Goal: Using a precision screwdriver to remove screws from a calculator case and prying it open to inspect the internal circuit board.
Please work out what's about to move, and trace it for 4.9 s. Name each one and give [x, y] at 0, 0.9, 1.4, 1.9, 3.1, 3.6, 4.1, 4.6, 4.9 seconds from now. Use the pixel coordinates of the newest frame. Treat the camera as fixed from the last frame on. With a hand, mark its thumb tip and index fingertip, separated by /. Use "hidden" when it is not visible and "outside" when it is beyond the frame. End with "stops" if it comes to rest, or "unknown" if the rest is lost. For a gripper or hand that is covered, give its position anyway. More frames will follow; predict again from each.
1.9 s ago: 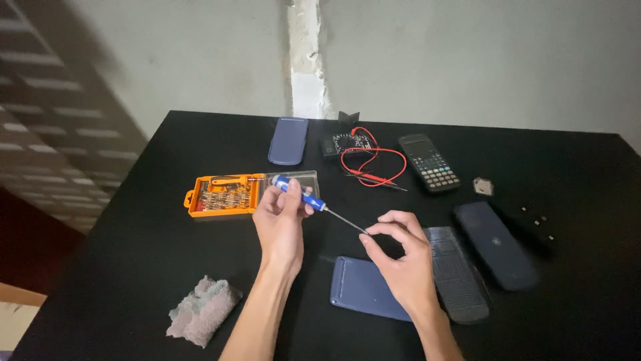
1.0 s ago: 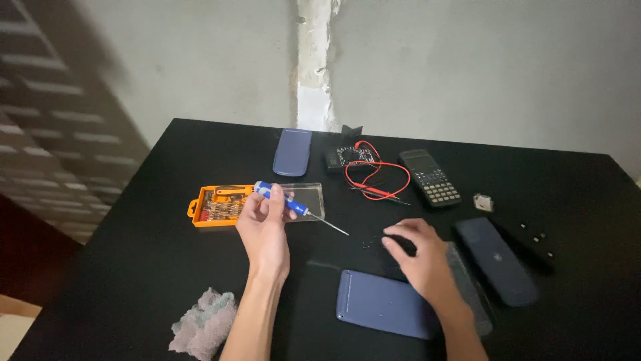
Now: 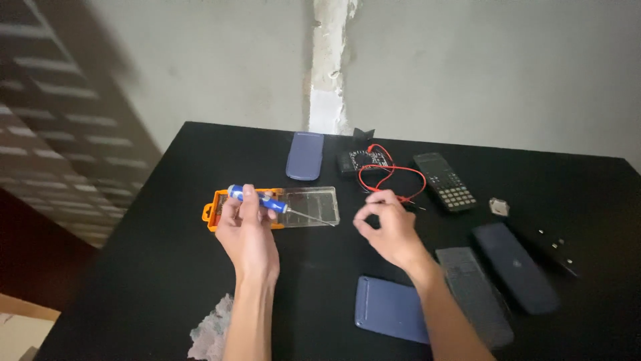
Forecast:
left hand: [246, 186]/[250, 187] [252, 187]/[255, 187] [251, 187]/[254, 188] [250, 189]/[255, 188] [253, 189]/[255, 189] [258, 189]/[260, 191] [262, 189]/[264, 191] [252, 187]/[254, 187] [258, 187]/[261, 188]
right hand: [359, 225]/[358, 222] [389, 248]/[390, 243] [371, 232]/[372, 231] [356, 206]/[354, 200] [335, 212]/[335, 210] [393, 250]/[392, 242] [387, 251]/[385, 250] [378, 222]/[376, 220] [367, 249]/[366, 244]

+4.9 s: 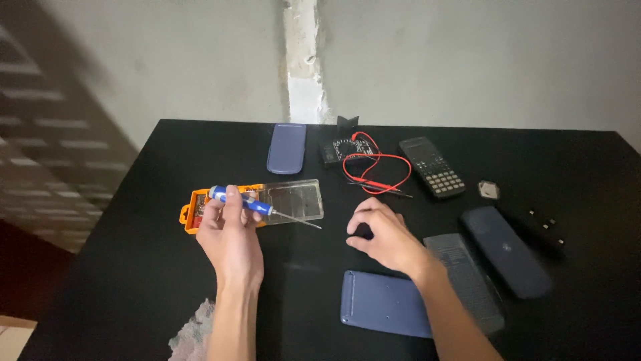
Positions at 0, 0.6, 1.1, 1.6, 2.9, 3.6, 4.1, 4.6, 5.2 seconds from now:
blue precision screwdriver: [257, 207] [257, 206] [256, 206] [263, 208] [256, 208] [254, 206] [260, 209] [252, 207] [270, 211]
left hand: [229, 187]/[234, 187] [227, 186]/[233, 187] [226, 187]/[231, 188] [236, 187]/[240, 189] [227, 190]/[233, 190] [226, 189]/[231, 189] [232, 189]/[237, 190] [223, 190]/[231, 189] [243, 190]/[248, 194]
right hand: [352, 243]/[351, 238] [343, 228]/[340, 230] [344, 206]/[341, 204] [366, 244]/[366, 243] [329, 237]/[329, 235] [368, 235]/[368, 229] [359, 240]/[360, 240] [334, 205]/[332, 198] [403, 342]/[400, 277]

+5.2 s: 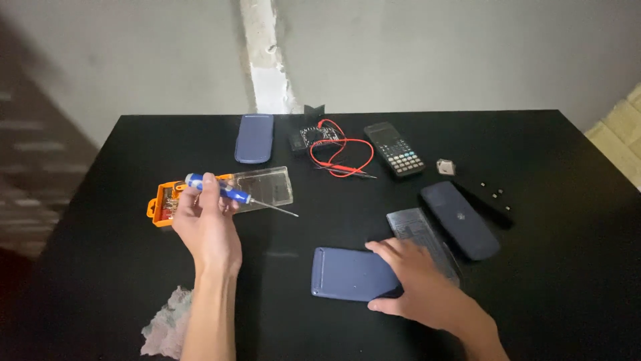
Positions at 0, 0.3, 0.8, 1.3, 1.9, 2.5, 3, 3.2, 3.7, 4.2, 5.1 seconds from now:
blue precision screwdriver: [235, 195] [238, 195] [240, 195] [240, 196] [238, 198] [236, 198] [231, 198] [230, 198] [230, 198] [231, 203] [288, 230]
blue calculator back panel: [361, 275] [357, 277] [348, 295] [339, 296] [332, 288] [346, 301] [337, 279] [335, 279] [352, 260] [374, 201] [398, 186]
left hand: [207, 175]/[213, 179] [209, 175]/[215, 183] [211, 176]/[219, 181] [212, 178]/[218, 183] [209, 178]/[215, 182] [209, 178]/[213, 180] [204, 179]/[210, 181] [205, 178]/[210, 183] [204, 178]/[210, 183] [204, 181]/[211, 180] [309, 230]/[315, 212]
right hand: [371, 308]/[366, 250] [364, 326]/[376, 252] outside/[368, 279] [369, 337]/[350, 290] [321, 337]/[324, 279] [337, 352]/[353, 303] [348, 313]/[330, 272] [348, 311]/[331, 267] [366, 294]/[348, 252] [400, 196]/[360, 191] [421, 175]/[380, 164]

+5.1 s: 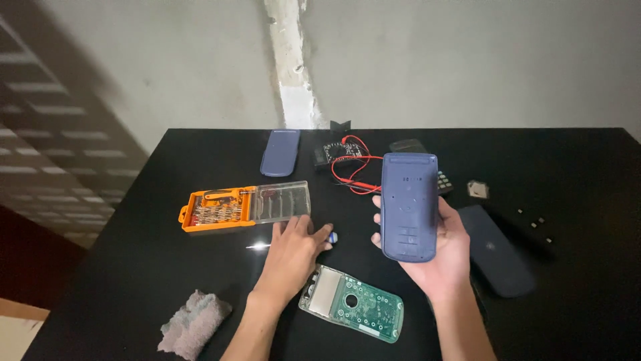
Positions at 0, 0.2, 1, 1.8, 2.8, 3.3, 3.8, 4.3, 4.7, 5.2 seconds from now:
blue precision screwdriver: [298, 242] [274, 218] [219, 209] stops
blue calculator back panel: [410, 207] [411, 208] [399, 210] [378, 218] [371, 232] [393, 220] [365, 231] [379, 230] [415, 219] [374, 231]
pink and gray cleaning cloth: [194, 324] [194, 324] [194, 324] [239, 280] [383, 202] [406, 267] [358, 210] [388, 183] [423, 255] [374, 211]
left hand: [323, 244]/[330, 225] [290, 226]/[300, 216] [237, 212]/[241, 187] [248, 278]/[242, 261] [376, 217]/[384, 204] [384, 283]/[389, 285] [348, 222]/[347, 219] [384, 188]/[392, 184] [407, 280]/[406, 283] [375, 217]/[362, 219]
right hand: [435, 196]/[394, 182] [438, 198]/[396, 183] [416, 196]/[379, 190] [409, 201]/[358, 196] [412, 212]/[370, 211] [431, 210]/[375, 207] [392, 214]/[356, 213] [401, 210]/[369, 205] [447, 211]/[397, 212] [400, 213]/[369, 211]

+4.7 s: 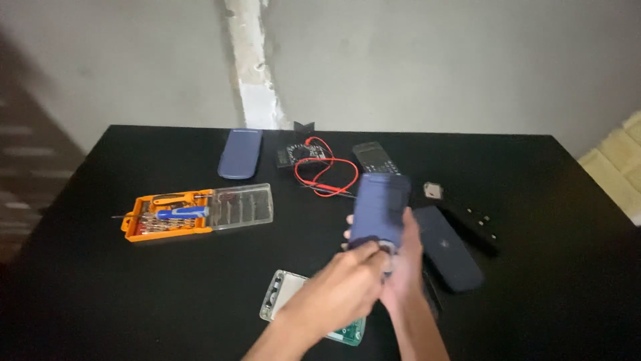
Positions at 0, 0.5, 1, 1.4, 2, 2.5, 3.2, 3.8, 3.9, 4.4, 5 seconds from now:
blue calculator back panel: [378, 221] [338, 233] [344, 232] [371, 219] [323, 239] [332, 238] [356, 226] [362, 225] [361, 227] [337, 236] [351, 232]
pink and gray cleaning cloth: [386, 257] [337, 213] [363, 205] [384, 265] [314, 188] [344, 187] [344, 204] [353, 266] [352, 267] [351, 217] [369, 219]
left hand: [370, 281]/[369, 285] [339, 220]/[326, 222] [347, 217]/[360, 205] [364, 275]/[371, 275] [307, 195]/[309, 185] [347, 195]/[346, 193] [333, 216]/[341, 220] [347, 274]/[354, 275] [351, 279]/[356, 274] [354, 220]/[351, 229] [359, 225]/[365, 220]
right hand: [407, 212]/[360, 214] [363, 215]/[332, 214] [375, 211]/[337, 211] [404, 208]/[348, 214] [349, 216]/[302, 233] [355, 214]/[314, 225] [384, 211]/[346, 205] [396, 210]/[345, 211] [393, 213]/[344, 215] [363, 226]/[347, 213] [379, 218]/[349, 212]

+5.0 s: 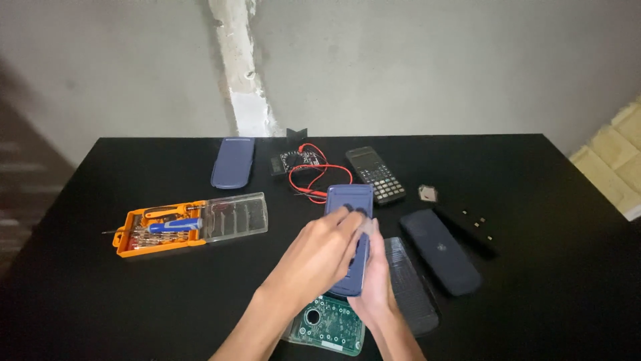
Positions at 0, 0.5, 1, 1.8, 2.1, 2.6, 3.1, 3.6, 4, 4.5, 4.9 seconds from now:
blue calculator back panel: [348, 240] [343, 238] [333, 246] [327, 245] [328, 245] [342, 237] [333, 243] [357, 229] [357, 232] [331, 242] [355, 234]
pink and gray cleaning cloth: [365, 227] [334, 238] [340, 203] [314, 196] [308, 195] [318, 219] [343, 234] [363, 283] [337, 277] [320, 230] [342, 269]
left hand: [355, 233]/[360, 228] [340, 238]/[346, 232] [342, 193]/[340, 210] [313, 199]/[310, 206] [304, 201]/[304, 196] [318, 225]/[316, 216] [334, 234]/[335, 237] [354, 290]/[344, 291] [319, 281]/[318, 284] [311, 234]/[309, 234] [320, 276]/[331, 269]
right hand: [375, 224]/[345, 219] [370, 222]/[338, 219] [349, 228]/[331, 212] [352, 229]/[318, 229] [355, 226]/[310, 241] [373, 223]/[333, 220] [358, 229]/[328, 219] [389, 220]/[335, 228] [388, 217]/[338, 216] [359, 225]/[320, 224] [387, 221]/[335, 223]

